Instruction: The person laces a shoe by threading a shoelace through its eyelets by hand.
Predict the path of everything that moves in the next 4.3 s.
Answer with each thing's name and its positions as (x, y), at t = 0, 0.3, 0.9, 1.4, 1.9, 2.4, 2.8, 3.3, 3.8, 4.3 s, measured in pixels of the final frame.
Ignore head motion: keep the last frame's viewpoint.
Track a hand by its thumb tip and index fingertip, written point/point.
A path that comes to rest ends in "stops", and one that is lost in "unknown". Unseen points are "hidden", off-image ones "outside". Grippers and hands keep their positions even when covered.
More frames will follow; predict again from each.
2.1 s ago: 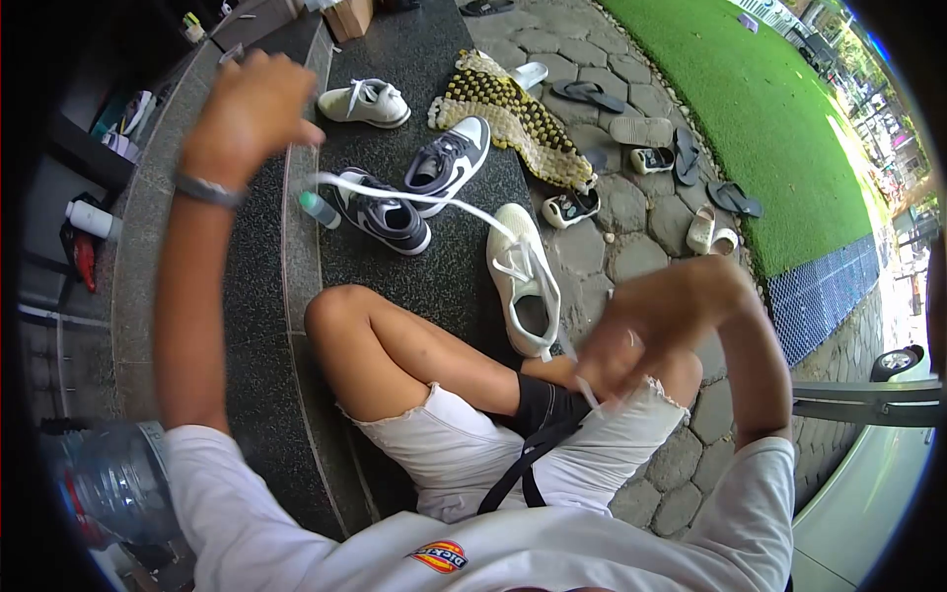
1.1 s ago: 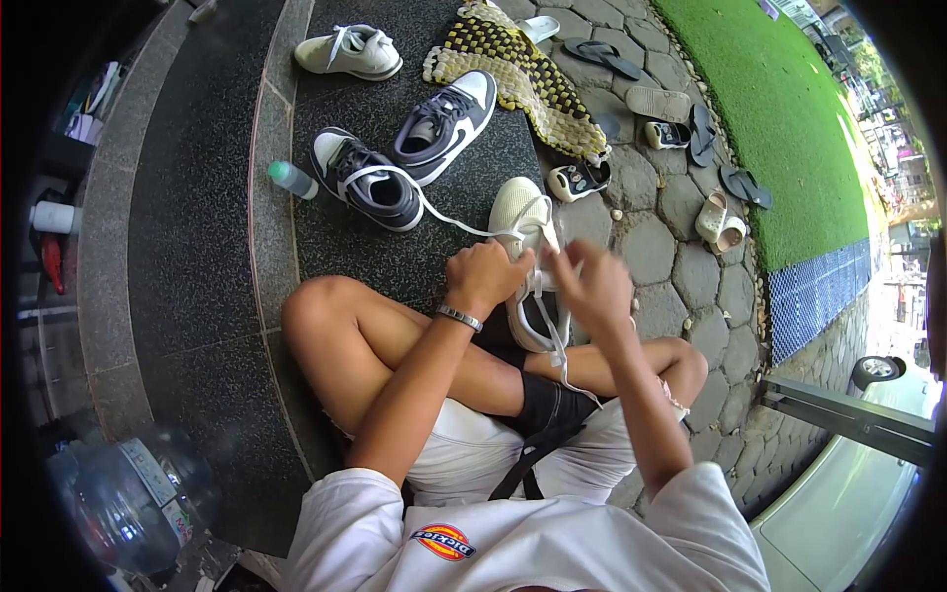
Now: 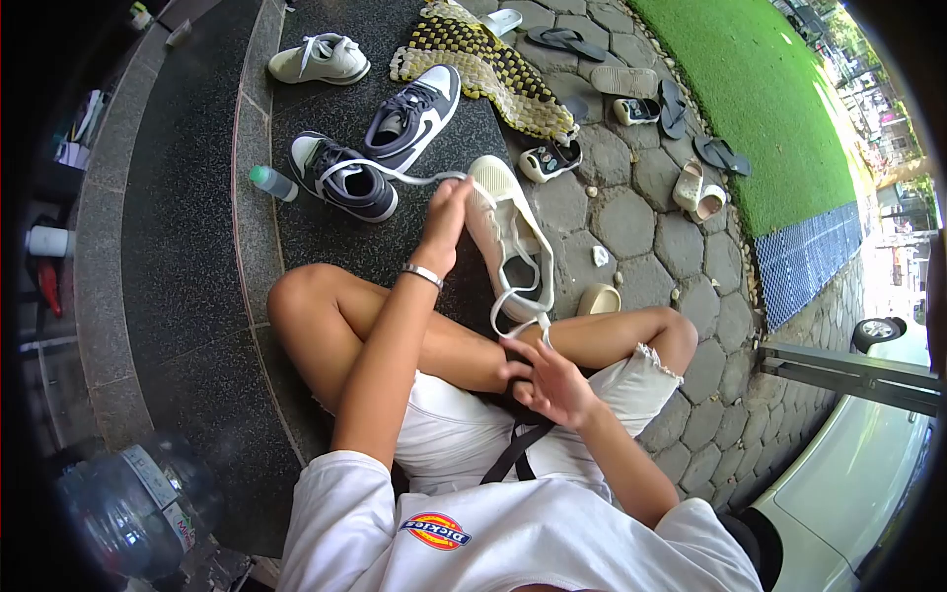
white sneaker: (512, 237) (512, 237) (512, 237) (512, 237) (512, 237) (514, 237) (516, 235) (510, 236) (493, 244) (492, 246)
white shoelace: (500, 219) (498, 211) (607, 235) (646, 269) (500, 213) (518, 202) (504, 203) (488, 191) (451, 211) (425, 218)
left hand: (467, 179)/(471, 185) (405, 169)/(430, 177) unknown
right hand: (541, 339)/(506, 346) (543, 324)/(528, 330) (880, 208)/(828, 199) unknown

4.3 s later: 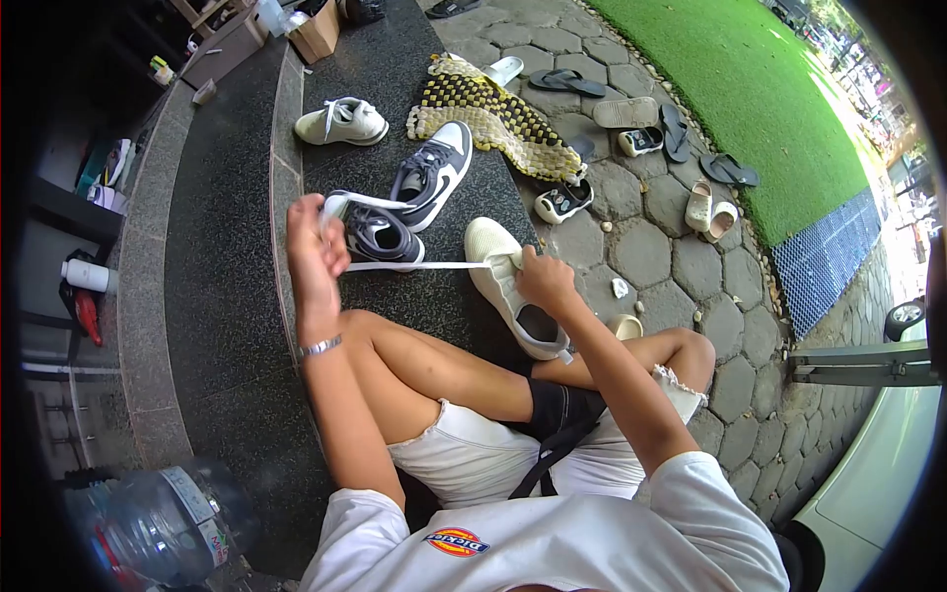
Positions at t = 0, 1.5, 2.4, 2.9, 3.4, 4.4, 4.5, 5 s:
white shoelace: (444, 265) (485, 292) (489, 284) (487, 267) (501, 288) (516, 324) (519, 323) (496, 277)
left hand: (326, 212)/(330, 213) (490, 303)/(487, 316) (445, 313)/(472, 313) (430, 255)/(444, 253) (389, 0)/(437, 35) unknown
right hand: (522, 272)/(531, 262) (522, 266)/(540, 242) (567, 261)/(561, 290) (606, 189)/(582, 191) (655, 8)/(605, 14) unknown

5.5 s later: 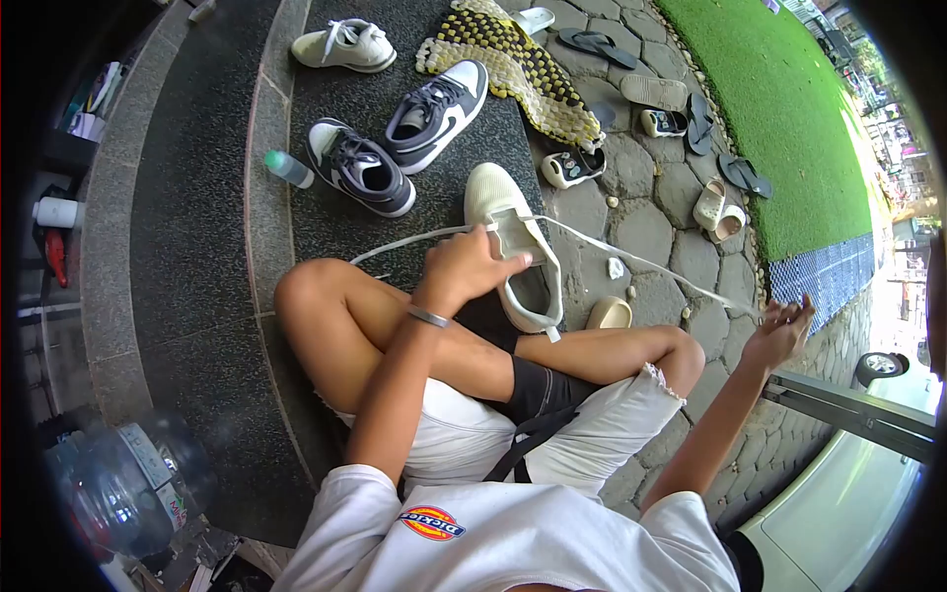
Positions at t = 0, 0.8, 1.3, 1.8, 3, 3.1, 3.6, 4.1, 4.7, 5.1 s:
white shoelace: (536, 218) (520, 221) (504, 221) (483, 219) (589, 233) (636, 188) (643, 221) (596, 234) (570, 223) (557, 235)
left hand: (509, 253)/(477, 242) (450, 221)/(439, 230) (344, 203)/(333, 224) (376, 327)/(386, 308) (599, 199)/(581, 220) (643, 216)/(619, 228) (638, 222)/(621, 237) (637, 206)/(594, 201) (685, 263)/(684, 254) (686, 300)/(685, 280)
right hand: (813, 311)/(805, 296) (734, 257)/(724, 248) (720, 227)/(730, 229) (441, 302)/(458, 263) (612, 241)/(677, 169) (592, 242)/(646, 163) (642, 226)/(649, 211) (610, 267)/(614, 259) (643, 317)/(647, 314) (729, 304)/(731, 299)

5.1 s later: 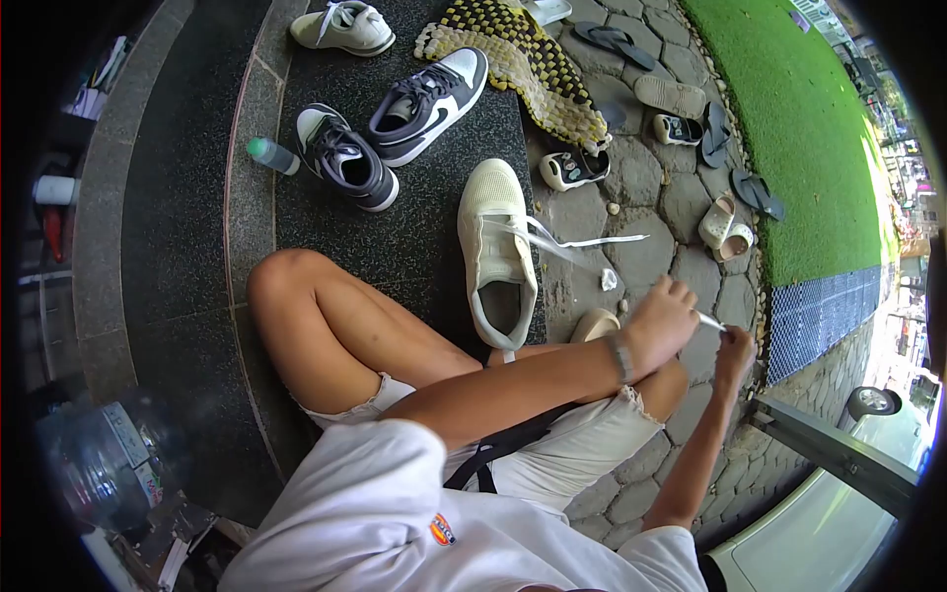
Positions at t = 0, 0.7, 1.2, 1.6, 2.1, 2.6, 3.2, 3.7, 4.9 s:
white sneaker: (497, 255) (504, 253) (504, 248) (512, 251) (517, 255) (520, 263) (474, 242) (454, 241) (458, 241)
white shoelace: (547, 241) (545, 235) (555, 246) (558, 241) (566, 246) (574, 253) (512, 216) (499, 206) (505, 225)
left hand: (676, 329)/(678, 307) (502, 216)/(498, 209) (539, 222)/(533, 220) (546, 191)/(528, 193) (536, 224)/(535, 217) (552, 242)/(552, 234) (460, 233)/(473, 194) (450, 213)/(449, 200) (450, 226)/(430, 186)
right hand: (724, 332)/(727, 327) (716, 321)/(721, 319) (683, 342)/(686, 338) (720, 349)/(724, 344) (727, 355)/(733, 352) (726, 373)/(733, 368) (557, 243)/(540, 245) (523, 239)/(509, 240) (671, 277)/(656, 290)

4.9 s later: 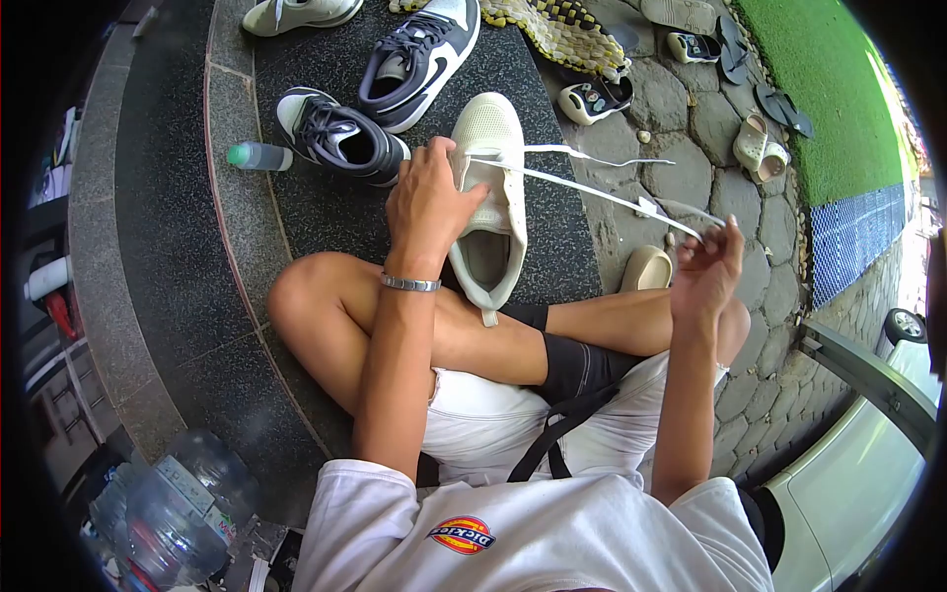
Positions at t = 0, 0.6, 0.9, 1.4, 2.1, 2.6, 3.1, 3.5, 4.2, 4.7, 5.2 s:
white shoelace: (540, 175) (546, 188) (537, 193) (536, 190) (546, 188) (587, 208) (591, 213) (629, 239) (544, 136) (519, 151) (535, 145)
left hand: (481, 189)/(448, 147) (479, 176)/(469, 151) (462, 146)/(459, 139) (632, 282)/(631, 302) (617, 231)/(641, 244) (671, 269)/(683, 266) (635, 231)/(657, 221) (511, 155)/(541, 150) (484, 96)/(474, 63) (506, 177)/(499, 168) (505, 179)/(501, 170)
right hand: (735, 219)/(721, 233) (819, 335)/(804, 338) (784, 366)/(773, 373) (600, 217)/(558, 220) (740, 334)/(724, 330) (653, 310)/(693, 263) (692, 322)/(697, 310) (765, 353)/(768, 339) (578, 195)/(569, 183) (523, 164)/(532, 154) (519, 166)/(530, 159)

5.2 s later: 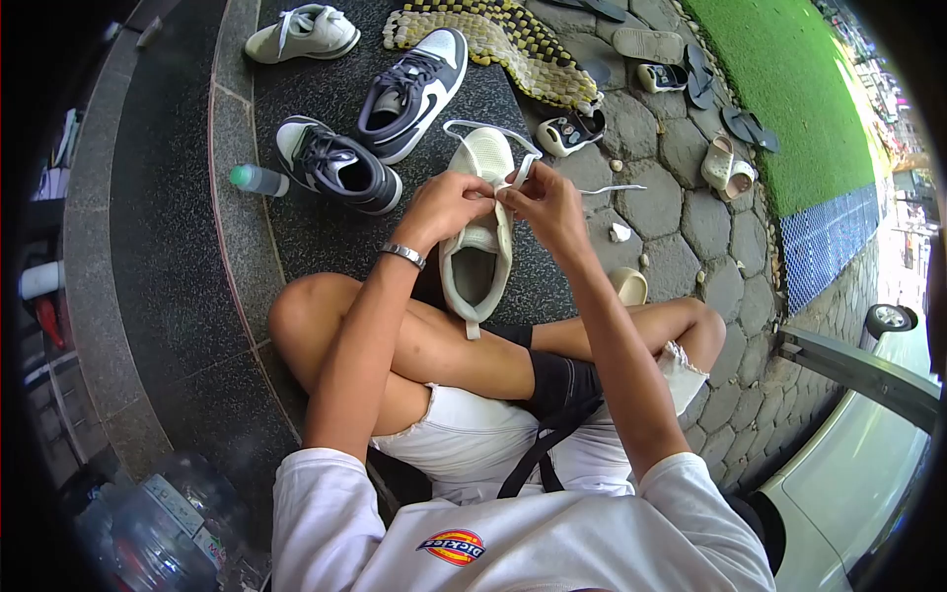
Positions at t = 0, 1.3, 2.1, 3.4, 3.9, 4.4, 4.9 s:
white sneaker: (478, 226) (481, 229) (474, 229) (454, 236) (467, 233) (464, 231) (443, 230)
white shoelace: (518, 175) (517, 178) (526, 177) (447, 216) (468, 210) (464, 181) (465, 181)
left hand: (491, 207)/(486, 198) (491, 205)/(489, 202) (485, 203)/(479, 198) (438, 254)/(419, 226) (466, 239)/(463, 229) (467, 238)/(462, 232) (445, 250)/(439, 249)
right hand: (504, 194)/(514, 188) (517, 162)/(521, 162) (489, 228)/(510, 222) (471, 154)/(479, 163) (463, 146)/(463, 157) (454, 130)/(453, 147) (464, 213)/(495, 188)

